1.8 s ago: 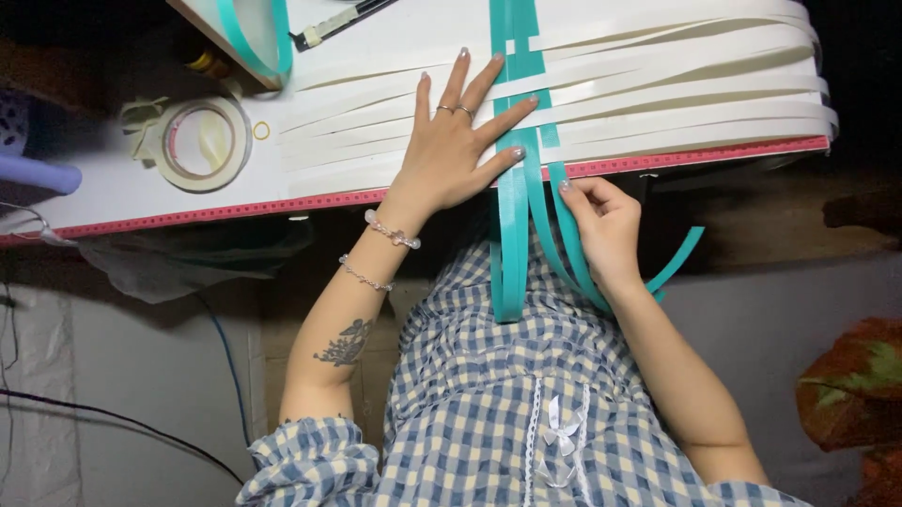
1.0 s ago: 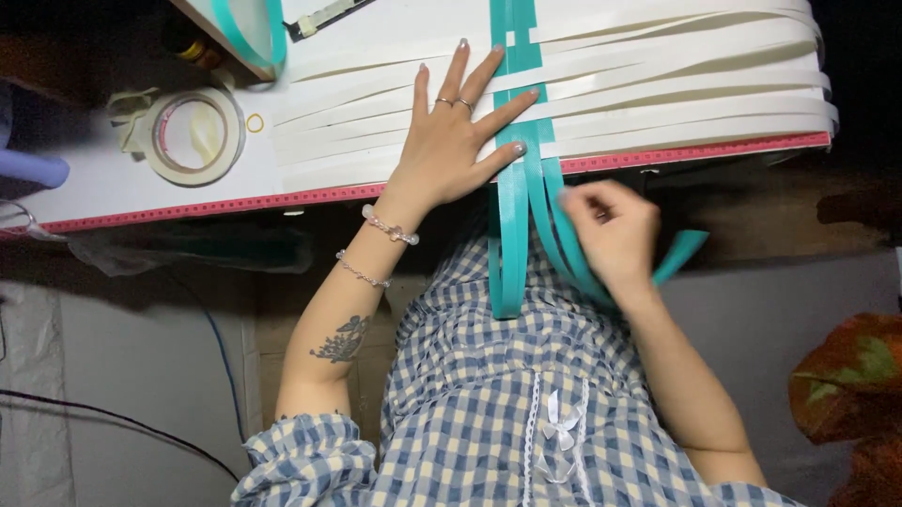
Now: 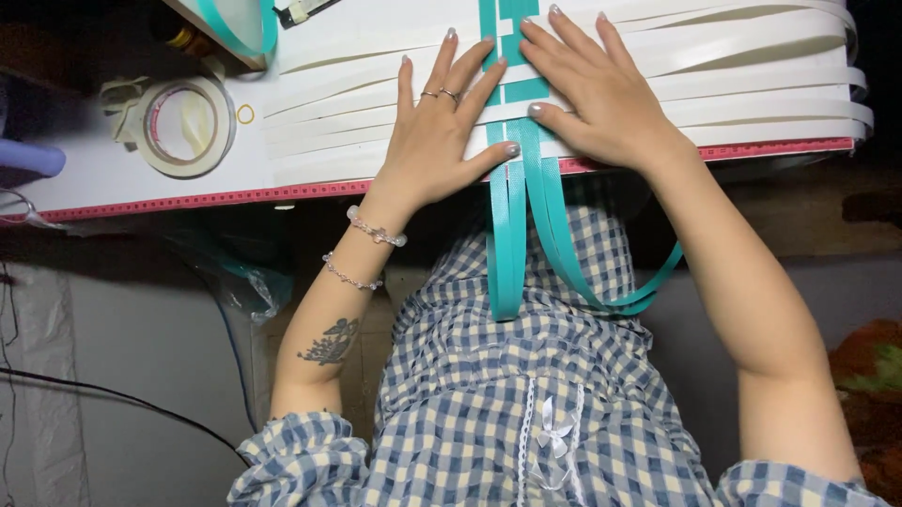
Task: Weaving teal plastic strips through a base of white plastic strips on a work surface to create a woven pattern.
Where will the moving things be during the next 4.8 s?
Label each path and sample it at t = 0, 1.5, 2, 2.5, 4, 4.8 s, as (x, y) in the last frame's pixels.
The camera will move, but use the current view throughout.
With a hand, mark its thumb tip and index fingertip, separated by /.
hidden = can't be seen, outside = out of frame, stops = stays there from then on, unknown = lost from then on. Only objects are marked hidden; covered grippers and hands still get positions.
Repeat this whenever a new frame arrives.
left hand: (520, 147)/(505, 60) (523, 155)/(505, 64) (521, 153)/(509, 50) (523, 156)/(510, 49) (519, 142)/(499, 44) (515, 134)/(461, 30)
right hand: (530, 108)/(518, 40) (539, 111)/(513, 70) (541, 113)/(507, 55) (546, 117)/(519, 61) (543, 118)/(524, 42) (536, 126)/(531, 31)

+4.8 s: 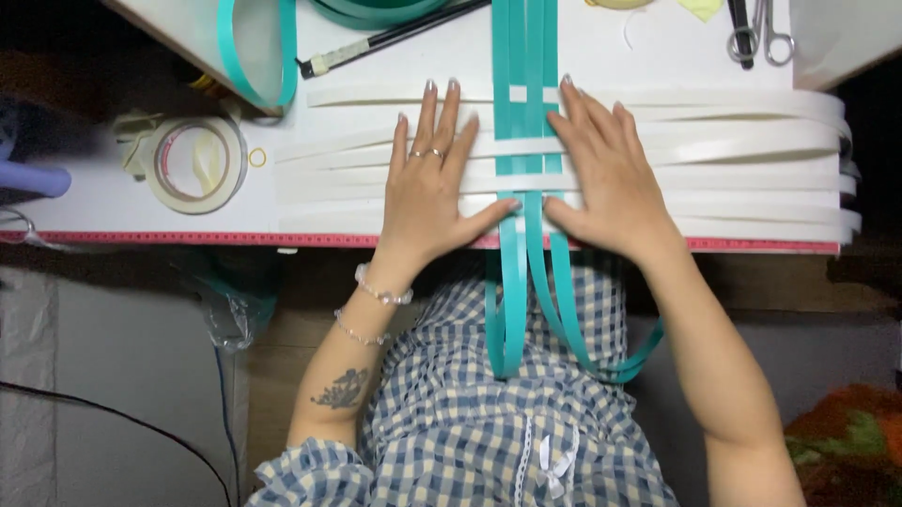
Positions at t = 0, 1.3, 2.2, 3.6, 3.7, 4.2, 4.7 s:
left hand: (521, 204)/(478, 106) (507, 187)/(491, 137) (410, 99)/(407, 99) (406, 169)/(361, 115) (409, 171)/(362, 112) (399, 173)/(363, 113) (498, 168)/(478, 106)
right hand: (542, 200)/(544, 111) (568, 181)/(571, 112) (549, 171)/(545, 119) (542, 173)/(534, 123) stops

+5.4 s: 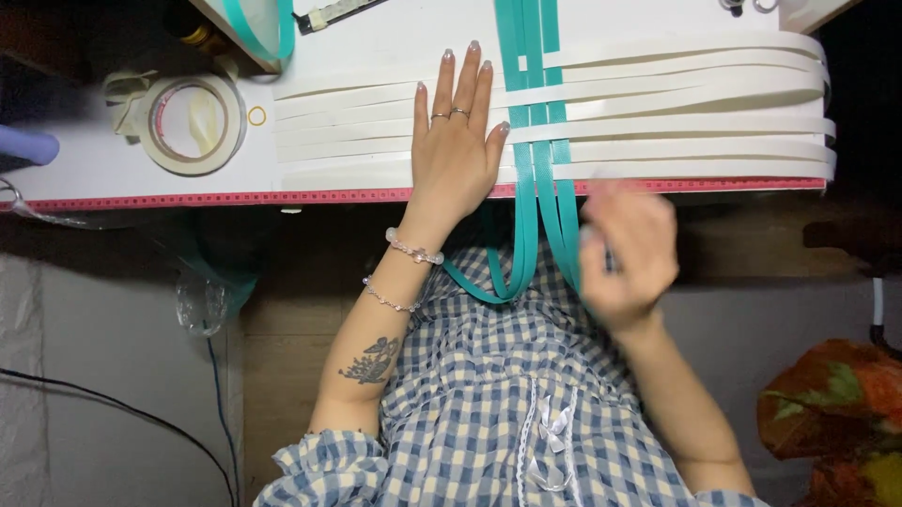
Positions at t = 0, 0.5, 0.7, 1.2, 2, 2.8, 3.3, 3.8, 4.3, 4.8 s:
teal plastic strip: (538, 114) (538, 114) (538, 114) (538, 114) (538, 114) (538, 114) (538, 114) (538, 114) (560, 112) (550, 112)
right hand: (597, 225)/(597, 201) (524, 246)/(547, 242) (524, 242)/(544, 247) (494, 243)/(525, 261) (518, 239)/(541, 212) (519, 240)/(533, 201) (520, 244)/(534, 203) (538, 232)/(541, 195) (525, 239)/(530, 200) (542, 224)/(535, 200)

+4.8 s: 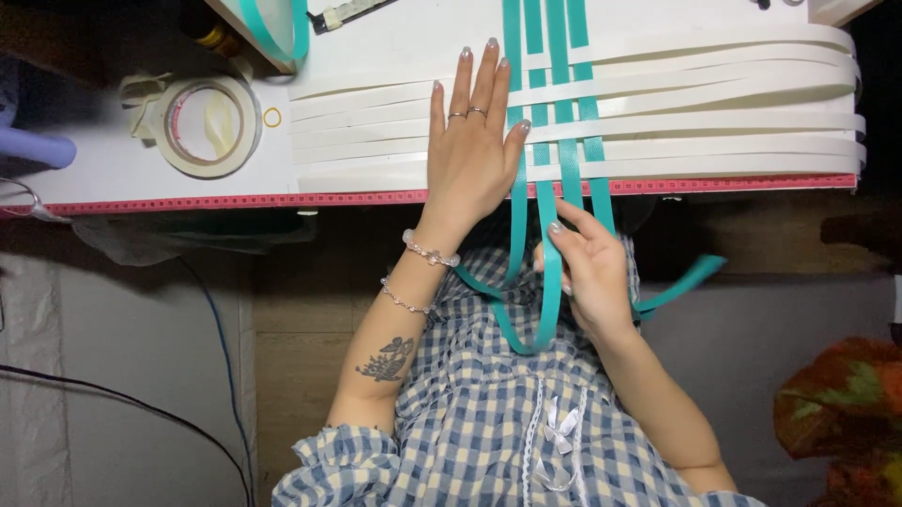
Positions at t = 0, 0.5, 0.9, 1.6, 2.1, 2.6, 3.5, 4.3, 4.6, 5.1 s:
teal plastic strip: (564, 111) (573, 109) (584, 110) (584, 110) (584, 110) (573, 112) (564, 113) stops
left hand: (524, 118)/(505, 58) (523, 119)/(504, 56) (531, 122)/(510, 63) (528, 122)/(510, 67) (537, 128)/(528, 65) (541, 129)/(526, 64) (541, 129)/(542, 69) stops
right hand: (554, 225)/(547, 200) (540, 224)/(543, 176) (538, 222)/(535, 179) (524, 245)/(537, 190) (595, 214)/(618, 188) (569, 215)/(594, 174) (558, 226)/(577, 167) (605, 211)/(612, 188) (589, 211)/(592, 189) (551, 198)/(570, 140)

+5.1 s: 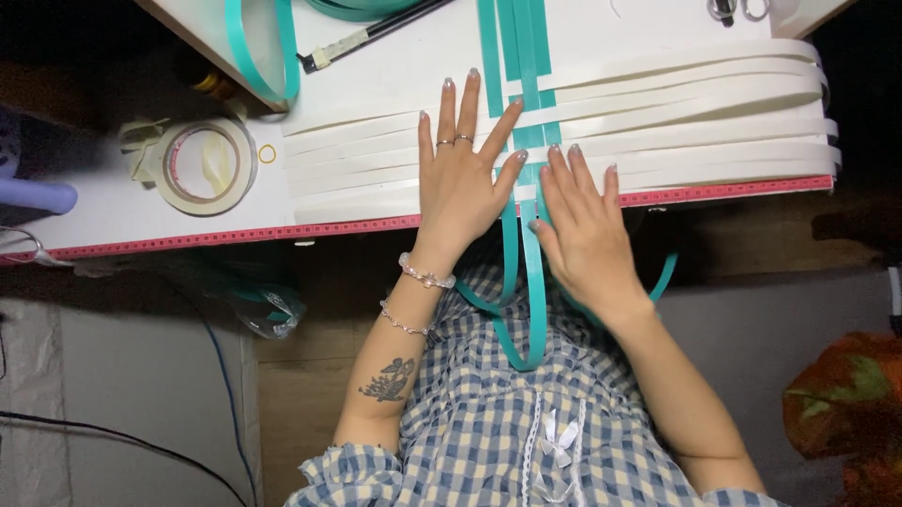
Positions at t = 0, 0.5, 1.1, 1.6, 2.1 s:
left hand: (522, 150)/(520, 96) (522, 150)/(517, 94) (502, 150)/(502, 92) (520, 155)/(506, 93) (550, 174)/(507, 90)
right hand: (534, 216)/(548, 161) (528, 223)/(533, 168) (531, 226)/(529, 178) (532, 226)/(530, 178) (569, 229)/(556, 197)

